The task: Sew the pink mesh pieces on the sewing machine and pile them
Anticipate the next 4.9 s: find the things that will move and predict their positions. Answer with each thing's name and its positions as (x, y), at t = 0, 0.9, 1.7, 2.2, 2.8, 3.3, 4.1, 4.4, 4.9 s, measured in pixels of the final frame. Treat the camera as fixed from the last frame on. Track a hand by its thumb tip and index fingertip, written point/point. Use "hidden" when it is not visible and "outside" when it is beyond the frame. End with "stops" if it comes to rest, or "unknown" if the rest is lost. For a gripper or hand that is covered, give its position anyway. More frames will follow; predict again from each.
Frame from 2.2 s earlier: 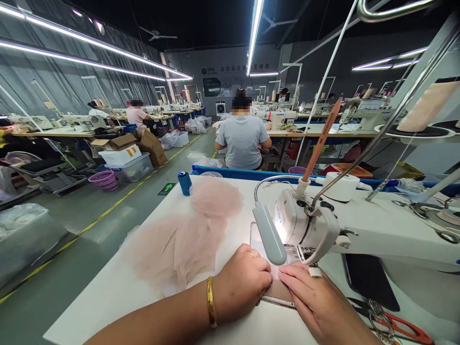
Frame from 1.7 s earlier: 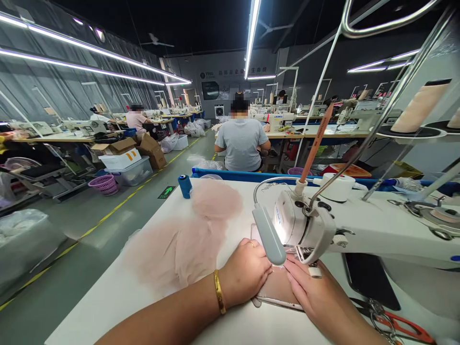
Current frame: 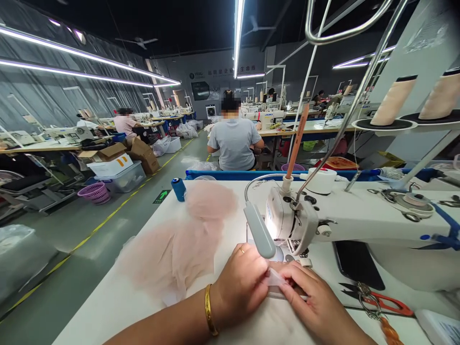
left hand: (263, 276)/(266, 279) (268, 274)/(274, 278) (272, 279)/(284, 268) (271, 282)/(282, 278) (271, 273)/(273, 280) (274, 274)/(274, 285) (271, 280)/(266, 281) (276, 277)/(269, 289) (283, 299)/(270, 286)
right hand: (282, 283)/(278, 285) (285, 282)/(280, 280) (287, 280)/(285, 287) (287, 280)/(286, 289) (289, 282)/(284, 280) (293, 280)/(288, 287) (284, 267)/(290, 279) (284, 264)/(284, 272) (287, 272)/(274, 268)

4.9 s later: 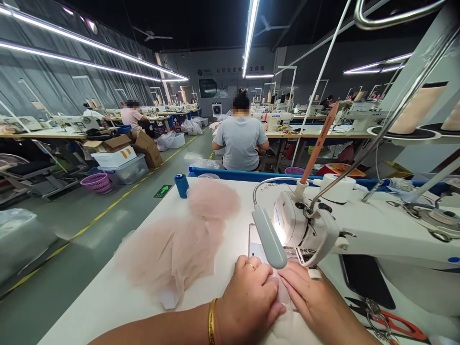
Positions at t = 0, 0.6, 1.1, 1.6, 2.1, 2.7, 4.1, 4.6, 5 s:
pink mesh piece: (283, 295) (284, 292) (285, 291) (282, 285) (295, 278) (287, 285) (278, 282) (278, 283) (276, 286)
left hand: (286, 309)/(273, 294) (294, 319)/(275, 285) (291, 315)/(276, 287) (266, 285)/(280, 276) (278, 277)/(274, 275) (276, 299)/(272, 304) (270, 272)/(270, 274) (274, 272)/(268, 259) (282, 319)/(264, 294)
right hand: (291, 280)/(276, 274) (289, 272)/(278, 259) (288, 270)/(276, 258) (291, 312)/(289, 310) (305, 270)/(291, 260) (289, 328)/(299, 326) (290, 291)/(281, 282) (290, 289)/(280, 275) (295, 296)/(279, 279)

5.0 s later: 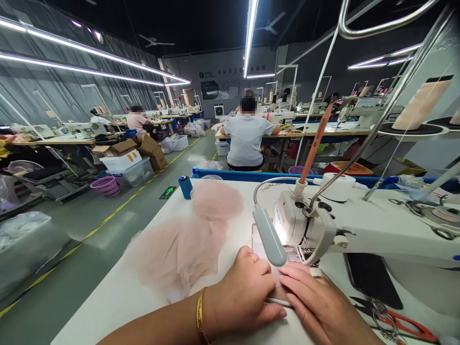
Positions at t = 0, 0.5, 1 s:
left hand: (286, 317)/(267, 293) (285, 311)/(269, 303) (281, 293)/(274, 296)
right hand: (298, 294)/(282, 278) (303, 297)/(286, 292) (303, 290)/(282, 278)

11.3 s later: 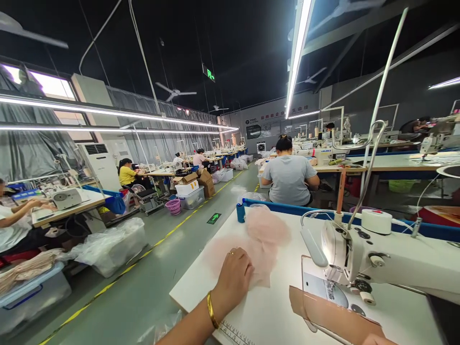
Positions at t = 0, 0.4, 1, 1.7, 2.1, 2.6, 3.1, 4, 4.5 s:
pink mesh piece: (237, 257) (330, 331) (312, 319) (335, 313) (348, 319) (340, 314) (340, 317) (340, 318) (341, 321)
left hand: (248, 264)/(250, 272) (329, 336)/(329, 332) (303, 294)/(302, 294) (323, 307)/(316, 291) (323, 302)/(324, 300) (339, 305)/(330, 308) (342, 309)/(335, 307) (341, 312)/(332, 308) (344, 314)/(341, 308)

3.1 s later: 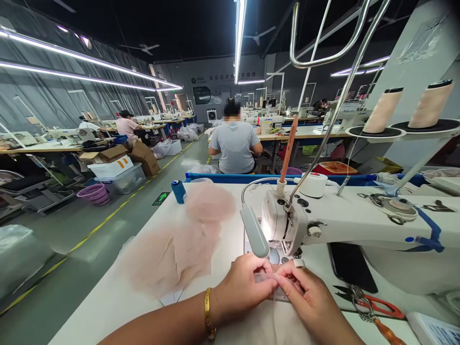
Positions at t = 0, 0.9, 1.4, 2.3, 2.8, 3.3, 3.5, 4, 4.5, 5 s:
left hand: (275, 283)/(269, 282) (274, 286)/(267, 284) (277, 287)/(274, 278) (280, 279)/(281, 277) (281, 281)/(277, 281) (279, 281)/(276, 283) (279, 285)/(272, 288) (264, 277)/(266, 285) (266, 281)/(266, 283) (273, 285)/(268, 277)
right hand: (277, 276)/(277, 286) (280, 277)/(279, 287) (280, 278)/(280, 288) (282, 273)/(278, 276) (282, 273)/(282, 283) (278, 276)/(279, 281) (278, 276)/(279, 286) (273, 264)/(272, 267) (279, 274)/(269, 269) (281, 269)/(272, 260)

